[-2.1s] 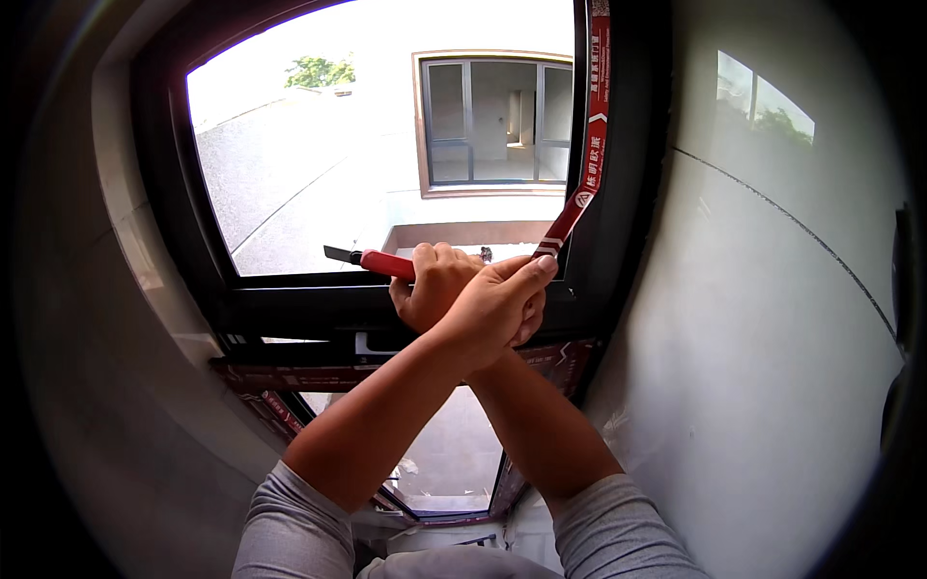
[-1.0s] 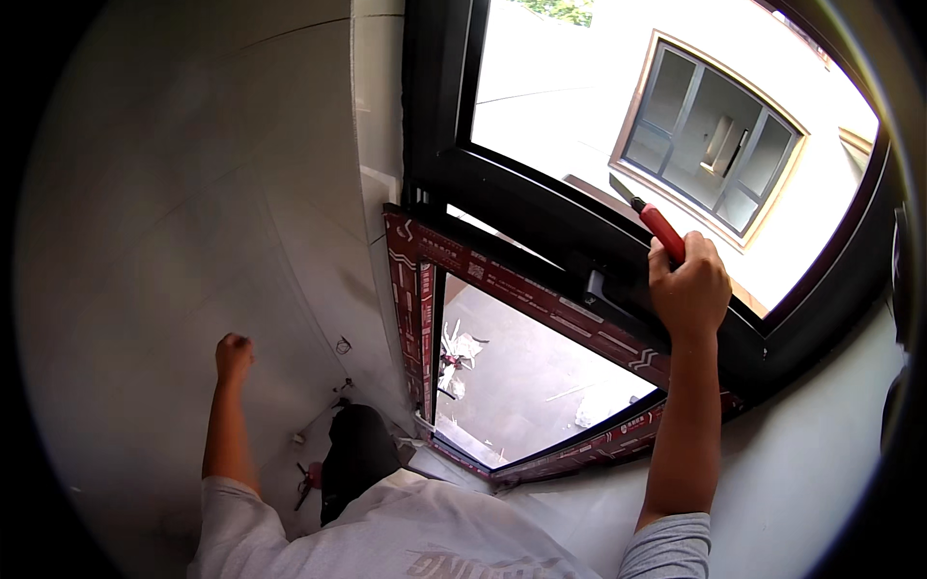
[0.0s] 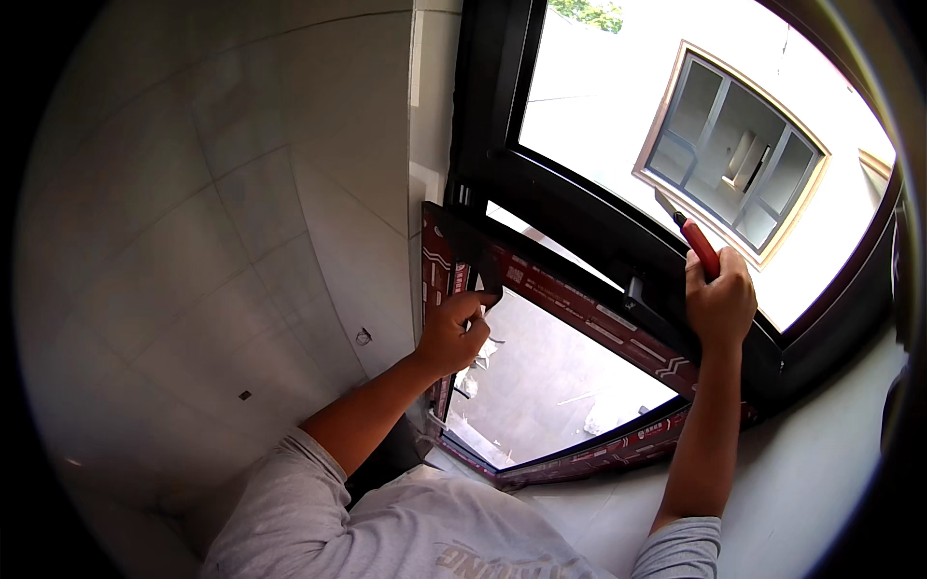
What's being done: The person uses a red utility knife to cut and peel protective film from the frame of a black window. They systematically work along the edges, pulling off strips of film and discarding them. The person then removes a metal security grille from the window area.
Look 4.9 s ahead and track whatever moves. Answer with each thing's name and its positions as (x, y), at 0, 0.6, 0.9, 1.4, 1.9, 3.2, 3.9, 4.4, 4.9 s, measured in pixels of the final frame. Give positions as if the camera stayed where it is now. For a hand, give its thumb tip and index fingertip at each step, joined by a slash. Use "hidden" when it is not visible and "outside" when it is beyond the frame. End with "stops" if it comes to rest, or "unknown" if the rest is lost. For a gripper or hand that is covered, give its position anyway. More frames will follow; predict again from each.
red utility knife: (695, 240) (693, 320) (677, 310) (669, 300) (675, 307) (712, 333) (715, 341) stops
black hinged security screen frame: (543, 369) (545, 381) (545, 391) (581, 400) (575, 394) (533, 377) stops
red protective film strip: (572, 307) (540, 316) (544, 374) (537, 437) (275, 411) hidden hidden hidden hidden
red protective film strip: (433, 297) (433, 297) (433, 297) (433, 297) (433, 297) (425, 369) (435, 357) (422, 328) (419, 330)
left hand: (482, 321)/(485, 315) (446, 402)/(450, 405) (414, 427)/(396, 423) (376, 448)/(364, 443) (150, 339)/(151, 348) (439, 290)/(419, 302) (423, 268)/(422, 269) (396, 220)/(399, 213) (390, 229)/(397, 222)
right hand: (698, 252)/(715, 270) (691, 305)/(700, 331) (685, 304)/(693, 328) (675, 302)/(685, 324) (666, 316)/(680, 326) (690, 313)/(693, 340) (689, 318)/(689, 345) stops

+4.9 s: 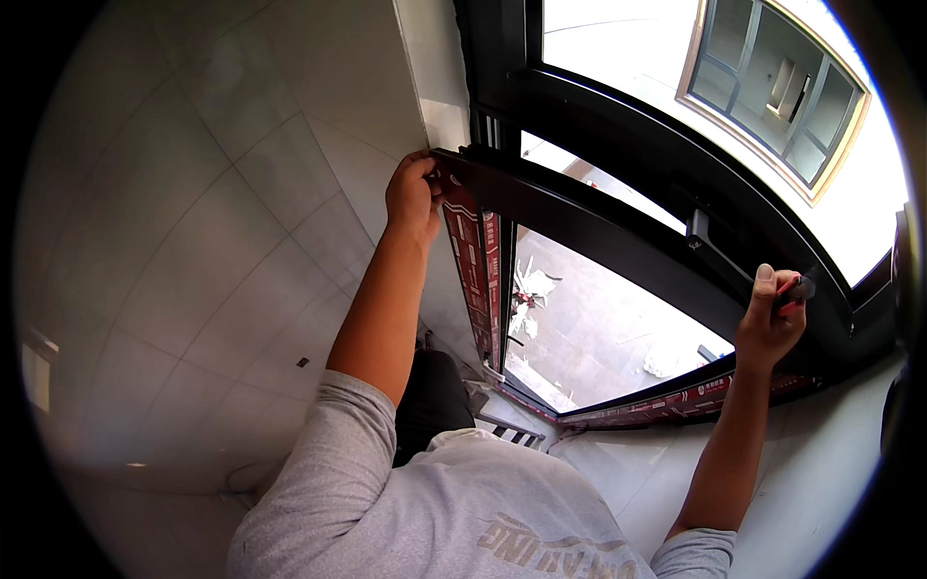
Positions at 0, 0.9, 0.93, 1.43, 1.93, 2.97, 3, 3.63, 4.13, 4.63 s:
red utility knife: (789, 295) (788, 293) (788, 292) (788, 295) (788, 293) (768, 303) (768, 304) (788, 354) (801, 339) hidden
black hinged security screen frame: (601, 316) (606, 319) (606, 319) (605, 317) (599, 316) (575, 332) (574, 332) (602, 310) (593, 310) (593, 310)
red protective film strip: (468, 268) (467, 266) (467, 266) (470, 262) (476, 291) (427, 348) (426, 347) (392, 393) (200, 441) (299, 459)
left hand: (431, 161)/(437, 153) (440, 171)/(441, 153) (440, 171)/(440, 154) (438, 163)/(434, 160) (456, 248)/(456, 250) (371, 387)/(362, 385) (370, 386)/(362, 385) (310, 437)/(306, 438) (163, 431)/(169, 436) (237, 425)/(233, 431)
right hand: (767, 264)/(763, 292) (766, 263)/(764, 292) (766, 263)/(764, 292) (766, 264)/(762, 293) (766, 265)/(762, 293) (763, 246)/(770, 266) (765, 248)/(771, 268) (792, 280)/(789, 293) (795, 269)/(793, 274) unknown

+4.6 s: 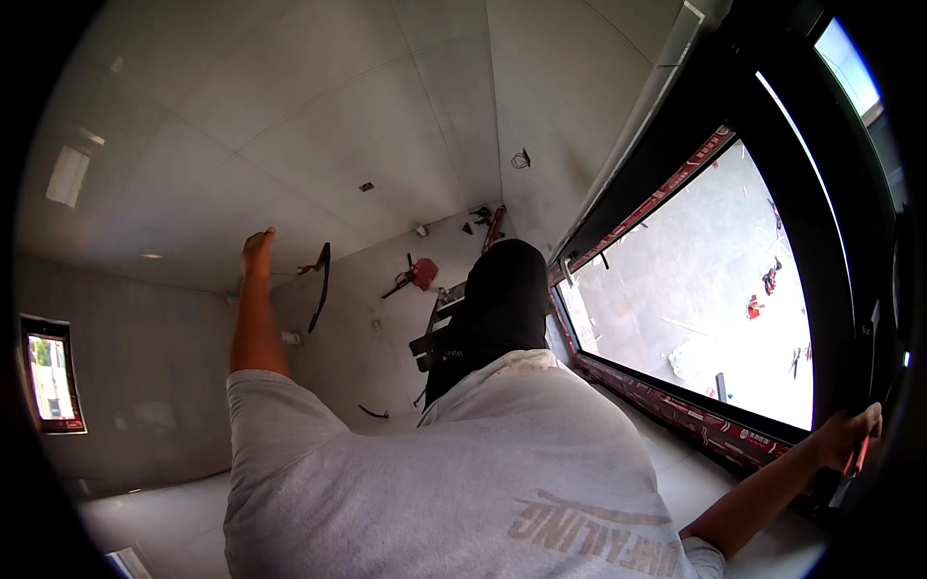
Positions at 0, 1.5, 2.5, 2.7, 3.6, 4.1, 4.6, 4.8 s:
left hand: (268, 229)/(260, 235) (665, 83)/(665, 78) (671, 93)/(666, 83) (671, 91)/(667, 83) (659, 65)/(668, 75) (657, 70)/(671, 80) (658, 77)/(666, 82) (661, 82)/(665, 82)

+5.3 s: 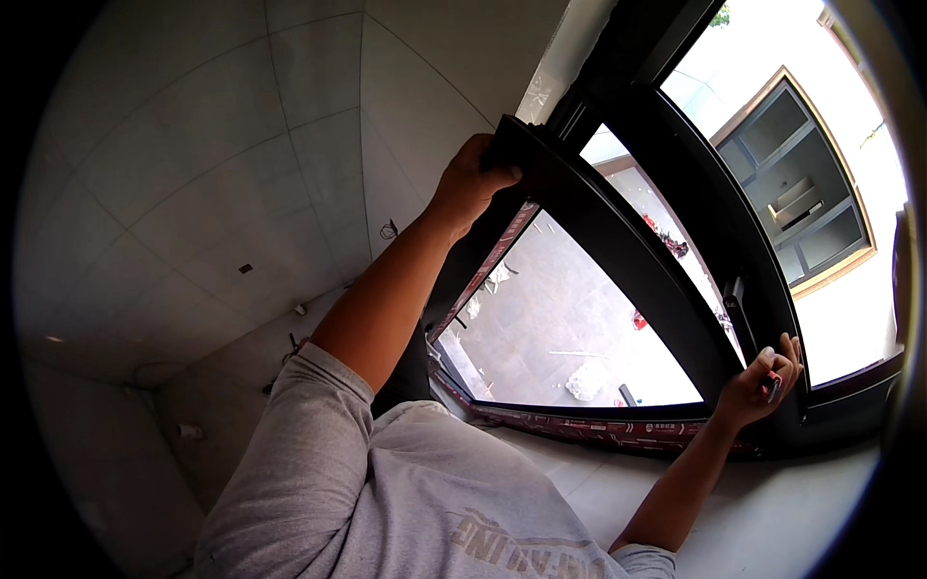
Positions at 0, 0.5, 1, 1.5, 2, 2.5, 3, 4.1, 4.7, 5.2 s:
left hand: (517, 171)/(509, 147) (522, 187)/(503, 148) (520, 182)/(505, 150) (524, 193)/(504, 148) (522, 190)/(503, 149) (521, 193)/(501, 150) (519, 192)/(501, 150) (517, 188)/(498, 150) (521, 185)/(503, 155) (514, 176)/(501, 154)

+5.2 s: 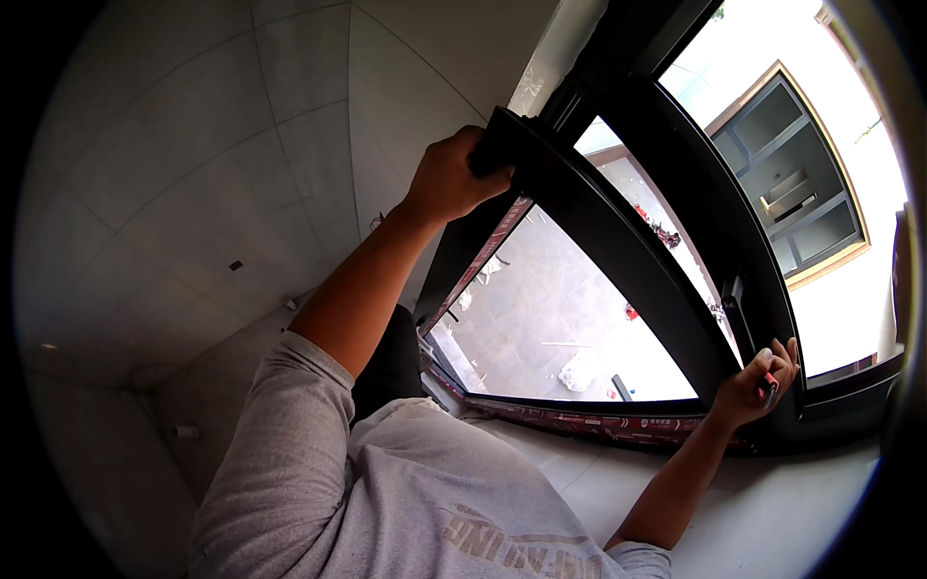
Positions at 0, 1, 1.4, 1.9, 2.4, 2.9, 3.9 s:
red utility knife: (768, 388) (762, 386) (759, 401) (698, 471) (733, 455) (745, 475) (743, 476)
black hinged security screen frame: (555, 308) (554, 308) (556, 329) (600, 348) stops
red protective film strip: (591, 431) (591, 431) (591, 431) (591, 431) (591, 431) (623, 435) (634, 440)
left hand: (505, 170)/(491, 147) (498, 109)/(489, 150) (488, 116)/(482, 130) (656, 144)/(677, 98) (678, 156)/(697, 97) unknown
right hand: (772, 350)/(762, 362) (769, 349)/(760, 358) (766, 354)/(762, 362) (723, 440)/(721, 440) (735, 449)/(757, 451) (750, 451)/(751, 448) (744, 449)/(747, 447)

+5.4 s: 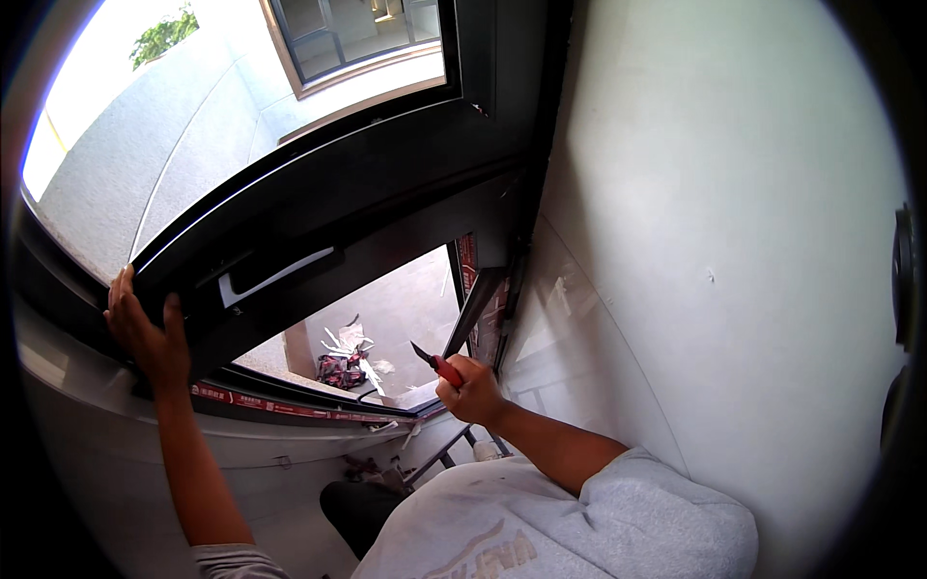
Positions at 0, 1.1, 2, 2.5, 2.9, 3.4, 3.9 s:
red utility knife: (445, 371) (554, 193) (572, 180) (573, 183) (561, 188) (557, 195) (562, 198)
red protective film strip: (478, 304) (463, 289) stops
right hand: (442, 379)/(447, 373) (518, 198)/(517, 203) (533, 180)/(523, 195) (533, 182)/(539, 181) (527, 188)/(537, 175) stops

